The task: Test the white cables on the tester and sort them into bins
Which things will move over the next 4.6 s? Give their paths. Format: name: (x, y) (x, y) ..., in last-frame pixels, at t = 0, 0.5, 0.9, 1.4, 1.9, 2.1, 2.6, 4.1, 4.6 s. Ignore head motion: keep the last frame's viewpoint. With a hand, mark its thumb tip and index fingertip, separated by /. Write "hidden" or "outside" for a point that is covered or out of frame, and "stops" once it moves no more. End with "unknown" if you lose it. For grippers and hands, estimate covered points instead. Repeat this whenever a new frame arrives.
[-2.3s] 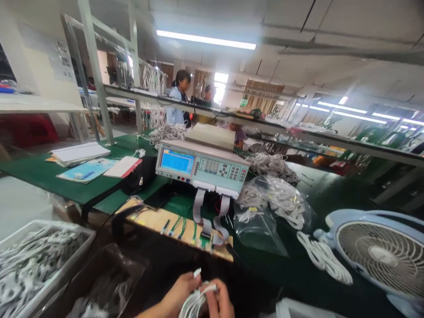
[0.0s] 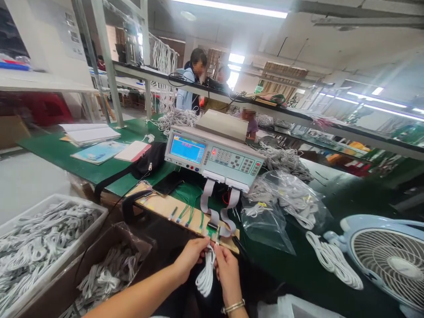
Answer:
coiled white cable: (206, 274) (201, 271) (203, 276) (210, 280) (208, 278) (206, 274) (206, 264) hidden hidden
right hand: (215, 244)/(210, 247) (214, 252)/(208, 256) (220, 258)/(214, 260) (214, 250)/(214, 255) (215, 247)/(215, 253) (216, 248)/(214, 254) (216, 245)/(213, 245) unknown

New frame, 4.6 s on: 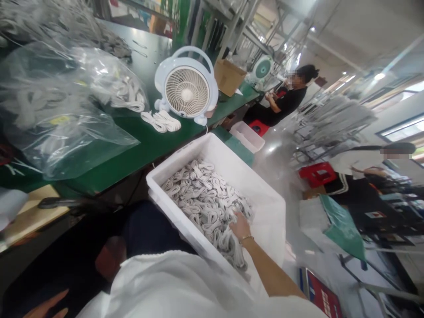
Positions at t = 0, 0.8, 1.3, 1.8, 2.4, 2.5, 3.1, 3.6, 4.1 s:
coiled white cable: hidden (104, 226) (22, 279) (30, 279) (35, 271) (26, 271) (16, 263) (18, 264) (3, 267)
coiled white cable: hidden (148, 250) (95, 268) (83, 255) (89, 279) (87, 278) (71, 265) (77, 269) (59, 276)
right hand: (232, 221)/(233, 212) (120, 217)/(116, 231) (55, 239)/(47, 235) (56, 243)/(54, 233) (20, 257)/(29, 255) (10, 254)/(23, 252) outside outside outside

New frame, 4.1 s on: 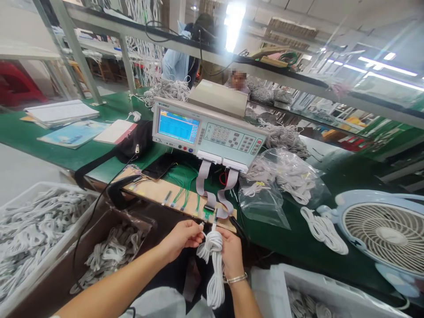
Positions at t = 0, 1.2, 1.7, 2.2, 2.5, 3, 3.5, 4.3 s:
coiled white cable: (209, 245) (209, 244) (211, 240) (199, 260) (125, 247) hidden hidden hidden
coiled white cable: (216, 284) (220, 285) (214, 284) (208, 282) (205, 281) (193, 265) (210, 262) (210, 249)
left hand: (203, 226)/(199, 233) (206, 225)/(204, 231) (206, 217)/(212, 226) (207, 247)/(209, 231) (178, 262)/(177, 254) (206, 259)/(200, 252) (205, 249)/(208, 255) (203, 230)/(202, 235)

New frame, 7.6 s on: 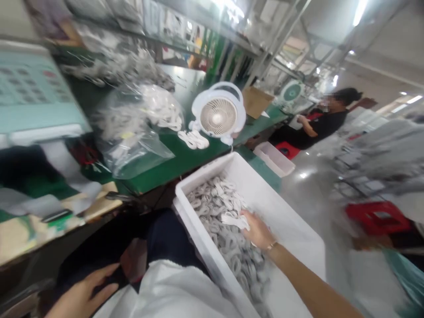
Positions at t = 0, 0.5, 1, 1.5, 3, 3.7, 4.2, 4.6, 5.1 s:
coiled white cable: (231, 220) (95, 268) (93, 268) (92, 265) (73, 250) (78, 244) hidden hidden hidden
coiled white cable: hidden (123, 242) (153, 244) hidden (108, 250) (96, 243) (88, 252) (81, 261) (75, 260)
left hand: (119, 278)/(124, 262) (101, 254)/(118, 241) (96, 252)/(112, 239) (88, 252)/(95, 229) (43, 230)/(69, 226) (44, 225)/(76, 217) (72, 256)/(87, 254) unknown
right hand: (248, 230)/(239, 217) (118, 227)/(115, 224) (133, 216)/(129, 212) (105, 238)/(100, 235) (78, 218)/(82, 223) (60, 225)/(82, 227) unknown

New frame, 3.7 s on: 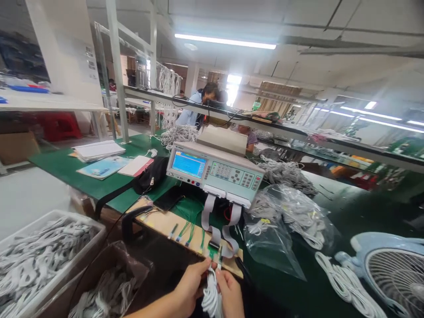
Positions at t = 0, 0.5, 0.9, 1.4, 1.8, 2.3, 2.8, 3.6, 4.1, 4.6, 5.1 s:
coiled white cable: (219, 309) (216, 313) (213, 316) (203, 304) (206, 312) (217, 304) (214, 297) (212, 293) (206, 303) hidden hidden
left hand: (210, 257)/(216, 267) (196, 294)/(199, 305) unknown

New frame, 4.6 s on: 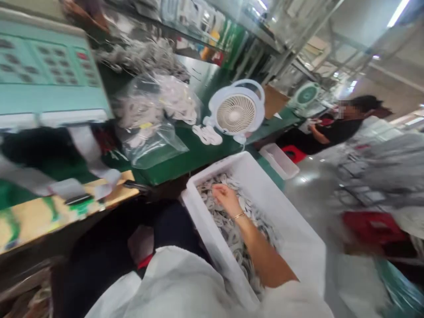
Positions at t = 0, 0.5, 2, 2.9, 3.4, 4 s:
coiled white cable: hidden hidden (118, 250) (122, 233) (108, 234) (97, 238)
coiled white cable: hidden hidden (144, 251) (145, 240) (126, 244) (133, 239)
right hand: (214, 192)/(211, 190) (232, 240)/(235, 230) (128, 222)/(129, 220) (107, 215)/(109, 216) (96, 211)/(98, 215) (110, 208)/(111, 206)

